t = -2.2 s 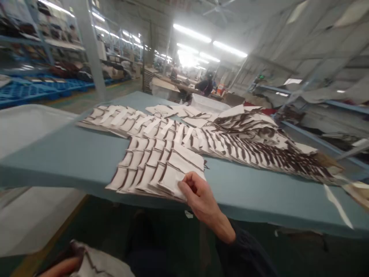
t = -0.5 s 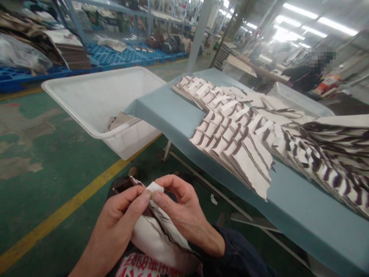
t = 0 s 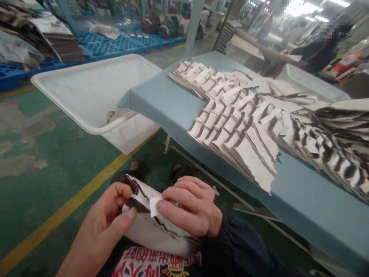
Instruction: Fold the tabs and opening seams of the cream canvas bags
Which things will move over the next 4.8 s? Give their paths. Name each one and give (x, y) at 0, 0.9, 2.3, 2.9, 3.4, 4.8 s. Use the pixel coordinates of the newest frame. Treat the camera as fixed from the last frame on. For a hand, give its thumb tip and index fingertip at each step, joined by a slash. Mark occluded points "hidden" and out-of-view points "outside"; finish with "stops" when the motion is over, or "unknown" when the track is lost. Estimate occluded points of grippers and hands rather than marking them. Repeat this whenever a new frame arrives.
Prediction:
cream canvas bag with brown lining: (155, 225) (138, 223) (142, 217) (140, 212) (141, 207) (134, 199)
small white fabric tab: (155, 206) (151, 214) (143, 203) (141, 203) (146, 199) (148, 204)
left hand: (139, 201)/(128, 208) (135, 199)/(131, 221) unknown
right hand: (160, 206)/(153, 211) (135, 212)/(147, 218) (141, 198)/(144, 211) (135, 200)/(145, 208) (141, 195)/(149, 201) (142, 192)/(145, 193)

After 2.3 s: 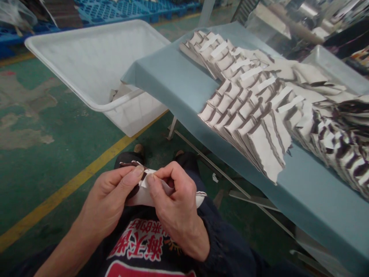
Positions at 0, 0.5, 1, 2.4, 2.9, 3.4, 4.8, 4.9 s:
cream canvas bag with brown lining: (151, 192) (148, 188) (149, 184) (142, 175) (151, 190) (151, 203) (162, 198) (163, 201)
small white fabric tab: (152, 180) (149, 180) (154, 177) (156, 181) (151, 184) (158, 194) (157, 190) (158, 189)
right hand: (150, 175)/(153, 187) (144, 177)/(153, 184) (149, 172)/(157, 178) (150, 170)/(153, 171) (154, 158)/(147, 157) (132, 192)/(157, 174) (147, 168)/(166, 181) (147, 173)/(170, 181)

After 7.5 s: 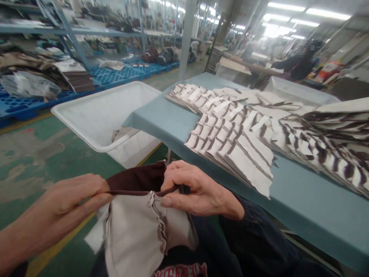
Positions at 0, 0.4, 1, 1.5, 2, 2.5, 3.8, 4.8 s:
cream canvas bag with brown lining: (144, 223) (156, 229) (152, 233) (151, 230) (151, 230) (151, 234) (148, 237) (146, 228)
left hand: (108, 189)/(104, 204) (147, 192)/(155, 206) (148, 205)/(144, 219) (145, 202)/(140, 220) unknown
right hand: (152, 209)/(161, 202) (152, 207)/(167, 205) (143, 223)/(158, 205) (138, 225)/(160, 208) (143, 218)/(158, 213) (143, 220)/(157, 214) (147, 209)/(153, 215) (149, 199)/(151, 205)

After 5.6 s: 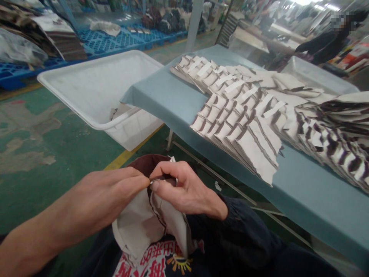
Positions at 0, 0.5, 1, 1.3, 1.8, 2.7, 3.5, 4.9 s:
cream canvas bag with brown lining: (150, 209) (155, 209) (152, 214) (149, 220) (152, 219) (166, 213) (167, 214) (161, 216)
left hand: (128, 178)/(144, 196) (133, 184)/(149, 188) (140, 187)/(132, 202) (151, 195)/(128, 221) (140, 205)/(133, 226) unknown
right hand: (147, 191)/(154, 191) (156, 193)/(158, 197) (155, 196)/(151, 198) (155, 209)/(149, 212) (151, 204)/(153, 206) (161, 197)/(173, 193) (163, 188)/(167, 193) (153, 187)/(160, 194)

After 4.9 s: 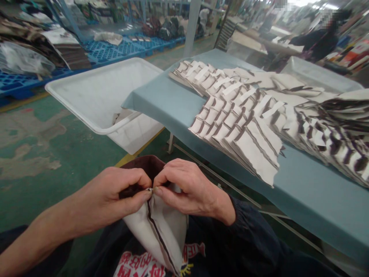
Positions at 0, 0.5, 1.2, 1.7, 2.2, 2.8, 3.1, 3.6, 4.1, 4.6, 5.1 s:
cream canvas bag with brown lining: (159, 217) (157, 220) (153, 222) (166, 220) (170, 219) (160, 220) (158, 222) (164, 220) (157, 209) (167, 206) (165, 205)
left hand: (146, 187)/(138, 202) (141, 186)/(127, 204) (119, 188)/(113, 207) (134, 190)/(153, 190) (143, 184)/(154, 184) (152, 199)/(143, 204) (158, 202)/(143, 207) (148, 195)/(133, 225) (123, 183)/(123, 194) (153, 203)/(148, 191) (155, 190)/(144, 200)
right hand: (150, 189)/(157, 195) (134, 202)/(148, 195) (132, 197)/(140, 194) (142, 196)/(155, 191) (165, 186)/(167, 196) (159, 196)/(159, 203) (162, 201)/(156, 204) (154, 201)/(165, 188) (180, 182)/(184, 186) (162, 189)/(167, 187) (164, 188)/(164, 186)

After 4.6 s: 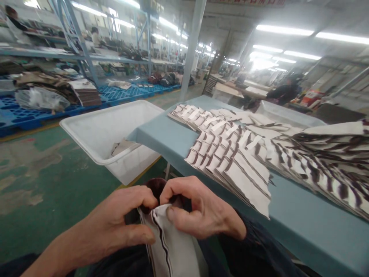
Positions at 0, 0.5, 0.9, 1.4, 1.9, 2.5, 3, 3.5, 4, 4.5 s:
cream canvas bag with brown lining: (168, 235) (165, 238) (163, 243) (164, 243) (163, 249) (158, 258) (156, 263) (153, 252) (155, 240) (159, 242)
left hand: (157, 230)/(150, 223) (156, 221)/(144, 234) (155, 223)/(147, 243) (156, 216)/(146, 242) (155, 214)/(133, 246) (145, 229)/(141, 251) unknown
right hand: (164, 218)/(169, 215) (164, 218)/(165, 216) (140, 269)/(162, 222) (148, 250)/(165, 224) (155, 232)/(165, 226) (155, 240)/(161, 237) (152, 240)/(154, 233) (156, 224)/(166, 222) (160, 208)/(179, 217) (159, 219)/(174, 228)

